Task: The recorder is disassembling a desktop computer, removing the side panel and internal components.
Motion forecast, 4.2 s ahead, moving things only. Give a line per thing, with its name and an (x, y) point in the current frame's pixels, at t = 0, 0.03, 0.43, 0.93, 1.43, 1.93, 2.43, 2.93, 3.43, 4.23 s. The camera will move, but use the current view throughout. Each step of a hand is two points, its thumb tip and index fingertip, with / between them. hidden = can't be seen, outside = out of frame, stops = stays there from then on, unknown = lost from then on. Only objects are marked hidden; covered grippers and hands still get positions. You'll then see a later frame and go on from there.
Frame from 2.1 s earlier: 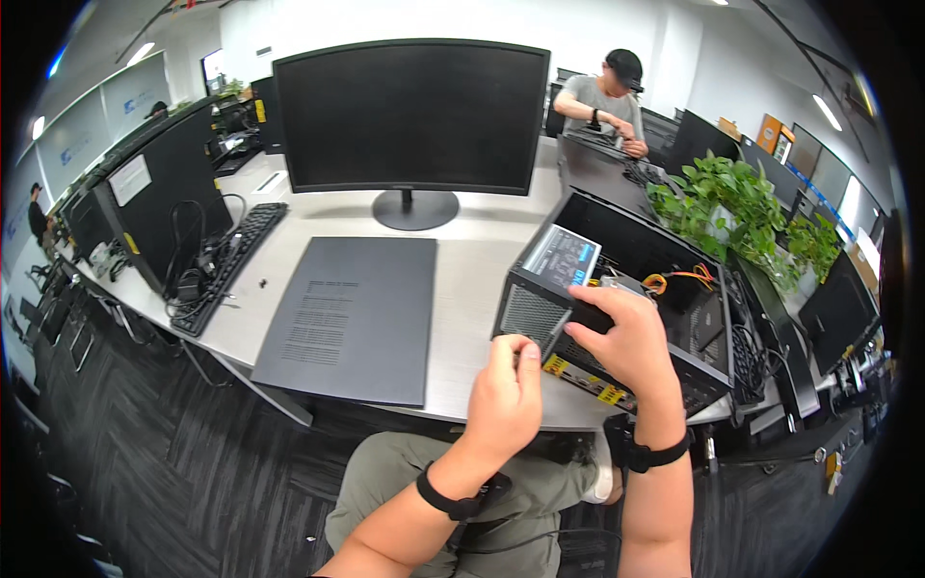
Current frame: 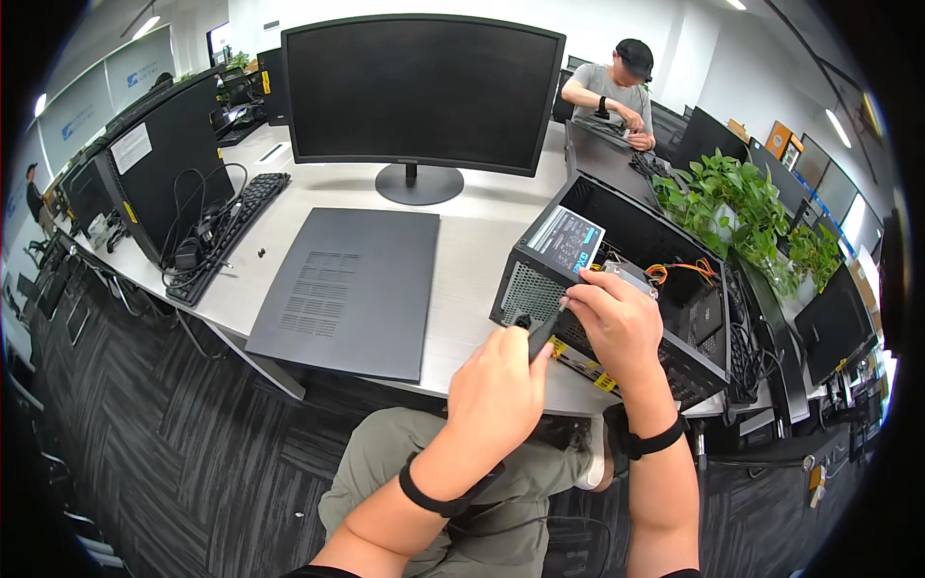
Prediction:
black-handled screwdriver: (542, 334) (542, 335) (551, 326) (555, 322) (534, 335) (533, 334) (541, 329) (513, 333) (517, 330) (527, 333)
left hand: (542, 340)/(527, 356) (545, 344)/(528, 358) (552, 330)/(540, 350) (556, 335)/(539, 331) (539, 340)/(523, 353) (537, 345)/(522, 336) (534, 343)/(516, 363) (510, 348)/(498, 347) (511, 349)/(499, 348) (509, 341)/(501, 340)
right hand: (573, 302)/(578, 294) (572, 301)/(577, 294) (579, 301)/(581, 291) (586, 295)/(585, 284) (575, 300)/(575, 288) (577, 300)/(578, 288) (575, 299)/(577, 288) (559, 307)/(562, 294) (550, 306)/(554, 293) (547, 307)/(549, 290)

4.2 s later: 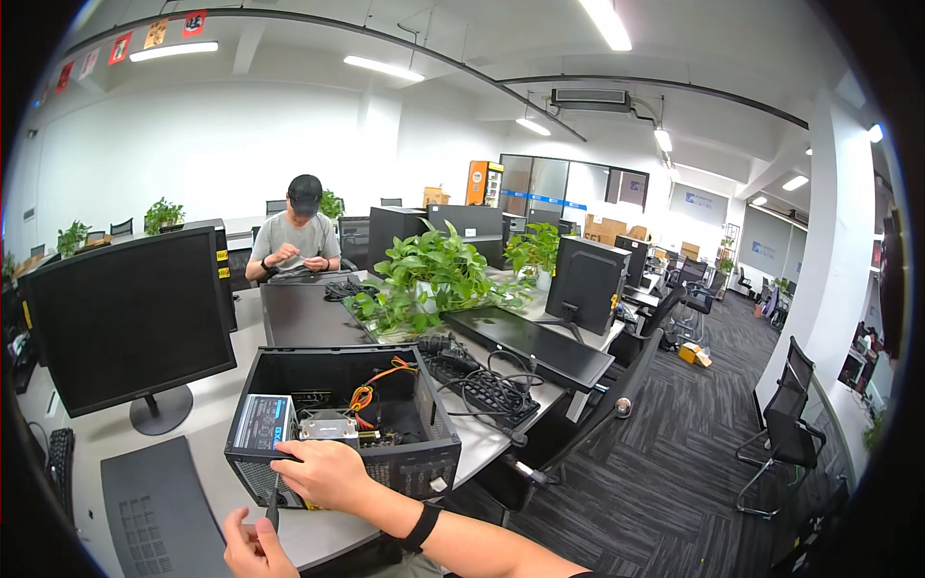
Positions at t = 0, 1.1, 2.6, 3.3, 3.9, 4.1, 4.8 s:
black-handled screwdriver: (273, 509) (268, 506) (253, 512) (205, 513) (158, 512) (142, 520) (223, 519)
left hand: (263, 521)/(262, 522) (266, 522)/(270, 532) (247, 520)/(262, 538) (197, 525)/(217, 534) (145, 531)/(171, 534) (136, 538)/(158, 540) (210, 545)/(223, 536)
right hand: (287, 477)/(279, 464) (283, 476)/(275, 465) (278, 478)/(274, 468) (296, 502)/(287, 494) (236, 512)/(235, 507) (224, 520)/(223, 517) (199, 524)/(197, 521)

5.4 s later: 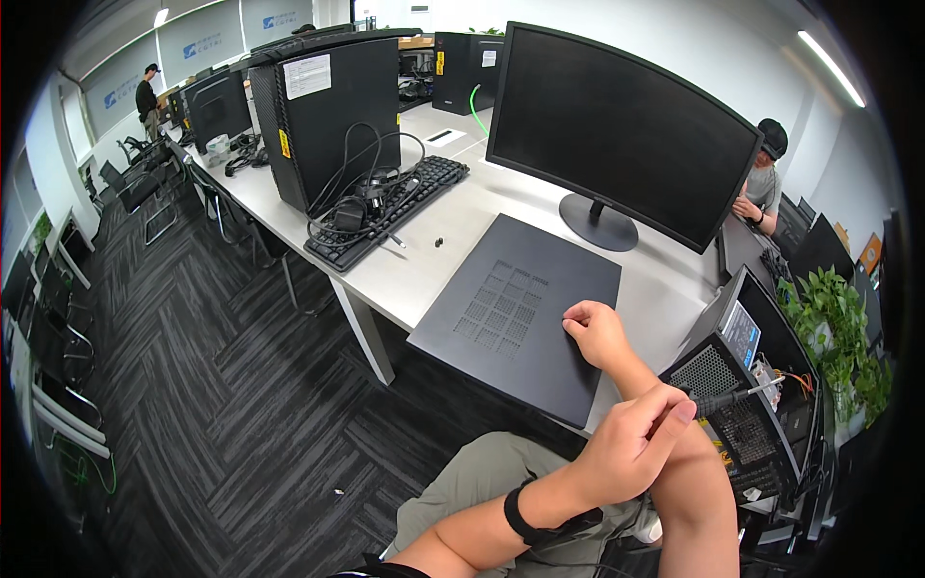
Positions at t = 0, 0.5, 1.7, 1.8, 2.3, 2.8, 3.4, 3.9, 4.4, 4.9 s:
black-handled screwdriver: (720, 402) (713, 408) (673, 371) (672, 369) (664, 366) (666, 364) (680, 388) (688, 375) (686, 382) (691, 376)
left hand: (687, 409)/(687, 402) (687, 410)/(687, 406) (660, 375)/(650, 388) (658, 371)/(649, 386) (648, 366)/(639, 383) (651, 364)/(641, 384) (682, 394)/(663, 404) (681, 383)/(663, 402) (686, 400)/(676, 389) (684, 380)/(659, 409)
right hand: (567, 323)/(568, 318) (579, 338)/(583, 323) (711, 368)/(723, 340) (712, 370)/(724, 343) (715, 366)/(724, 343) (713, 369)/(725, 342) (705, 366)/(720, 344) (700, 362)/(709, 352) (705, 358)/(708, 358) (696, 361)/(717, 339)

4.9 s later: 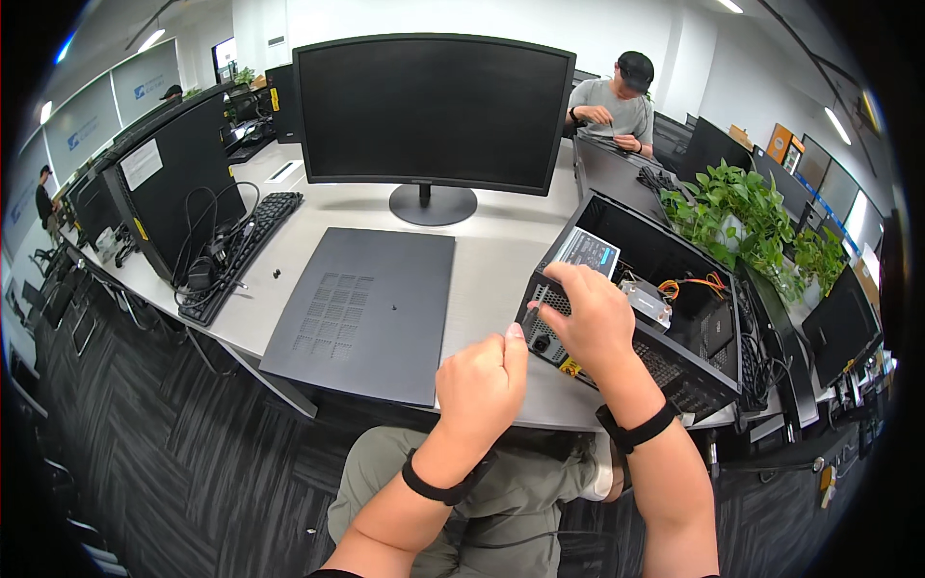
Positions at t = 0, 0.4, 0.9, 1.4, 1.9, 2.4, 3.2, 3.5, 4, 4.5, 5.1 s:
black-handled screwdriver: (525, 324) (520, 332) (518, 329) (518, 320) (515, 332) (520, 334) (506, 314) (508, 316) (499, 311) (502, 313) (249, 414)
left hand: (515, 331)/(502, 367) (521, 349)/(509, 338) (517, 343)/(504, 341) (507, 338)/(492, 341) (521, 347)/(502, 339) (533, 342)/(518, 326) (502, 324)/(487, 319) (501, 329)/(485, 331) (487, 324)/(476, 338) (486, 312)/(477, 340) (240, 433)/(237, 430)
right hand: (541, 305)/(552, 276) (544, 299)/(550, 294) (548, 296)/(549, 288) (551, 294)/(549, 287) (554, 294)/(551, 284) (550, 285)/(546, 279) (547, 290)/(540, 284) (545, 290)/(539, 282) (542, 294)/(537, 286) (548, 292)/(540, 283) (463, 369)/(468, 358)

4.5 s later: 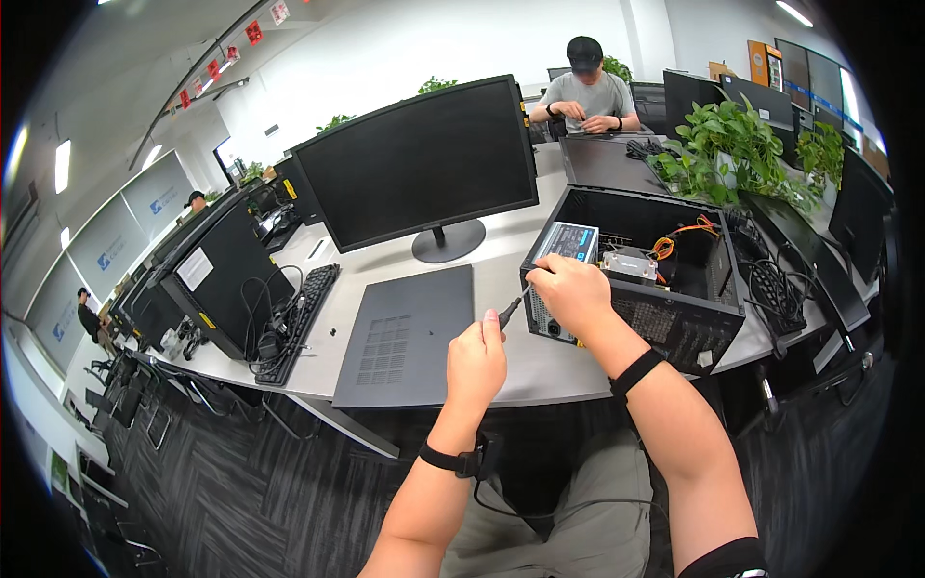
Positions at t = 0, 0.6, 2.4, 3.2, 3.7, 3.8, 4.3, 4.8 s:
black-handled screwdriver: (507, 312) (326, 439) (305, 501) (341, 520) (385, 548) (387, 555) outside hidden
left hand: (492, 314)/(495, 340) (320, 455)/(317, 454) (307, 512)/(307, 507) (358, 524)/(356, 541) (400, 558)/(387, 562) (402, 568)/(386, 569) outside outside
right hand: (543, 284)/(535, 279) (488, 365)/(490, 355) (433, 350)/(437, 338) (683, 569)/(700, 552) outside outside outside/(691, 569) (681, 540)/(685, 533)

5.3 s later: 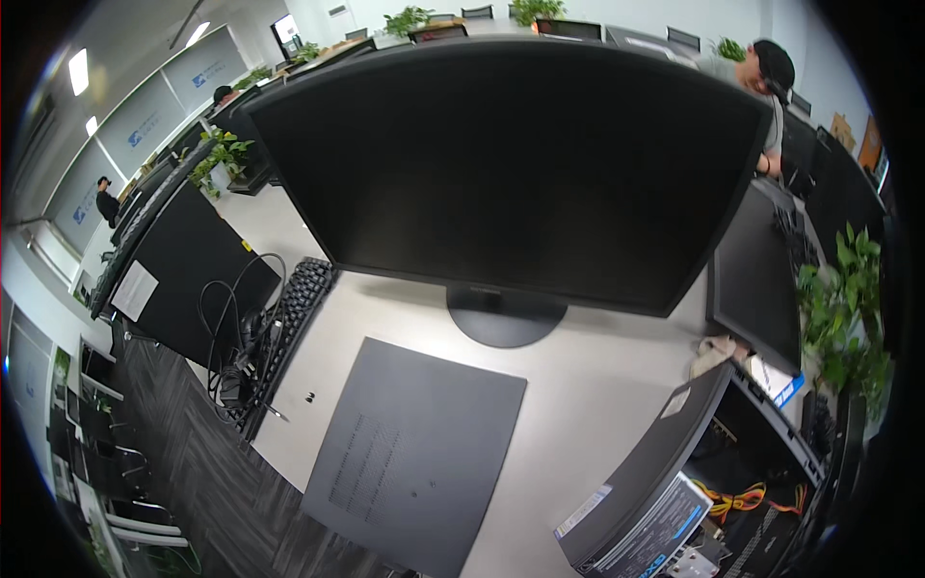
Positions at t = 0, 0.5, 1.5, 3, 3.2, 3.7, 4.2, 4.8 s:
black-handled screwdriver: hidden hidden outside outside outside (540, 563) (557, 577) (564, 572)
left hand: outside (410, 563)/(408, 577) outside outside outside (547, 571)/(548, 557) (560, 577)/(552, 575) (560, 574)/(550, 577)
right hand: outside (649, 552)/(656, 537) outside outside outside outside outside/(597, 577) outside

